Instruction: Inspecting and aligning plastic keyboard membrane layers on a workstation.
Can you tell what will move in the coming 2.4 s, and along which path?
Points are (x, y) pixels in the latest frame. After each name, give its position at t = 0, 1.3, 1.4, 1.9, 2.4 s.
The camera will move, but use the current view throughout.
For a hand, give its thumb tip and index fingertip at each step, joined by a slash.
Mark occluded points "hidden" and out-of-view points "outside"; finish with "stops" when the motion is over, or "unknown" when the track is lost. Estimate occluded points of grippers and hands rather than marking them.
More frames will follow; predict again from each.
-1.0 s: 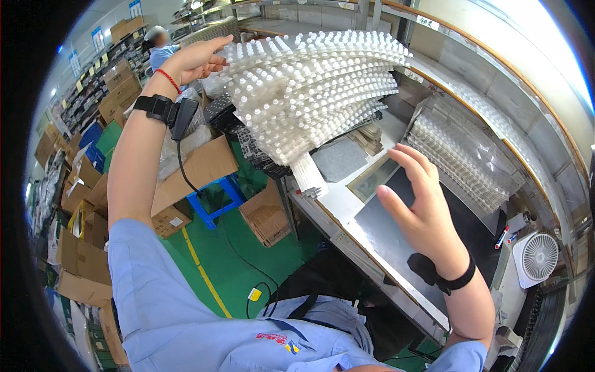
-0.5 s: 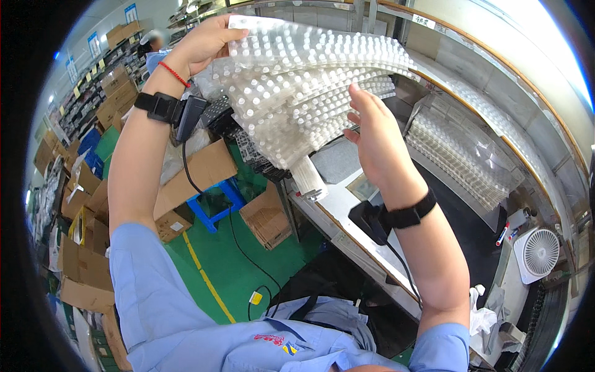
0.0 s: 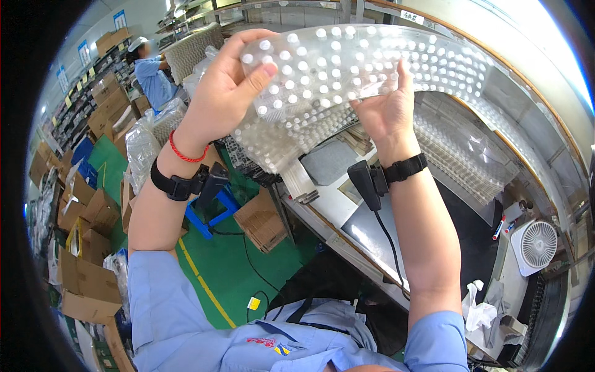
clear plastic membrane sheet with white dots: (372, 63) (390, 248) (387, 254) (400, 248) (400, 245)
left hand: (274, 67)/(283, 42) (367, 185)/(379, 188) (361, 183)/(374, 187) (384, 101)/(393, 65) (345, 50)/(339, 36)
right hand: (405, 62)/(376, 60) (425, 311)/(410, 284) (416, 319)/(420, 285) (442, 299)/(453, 277) (441, 296)/(455, 275)

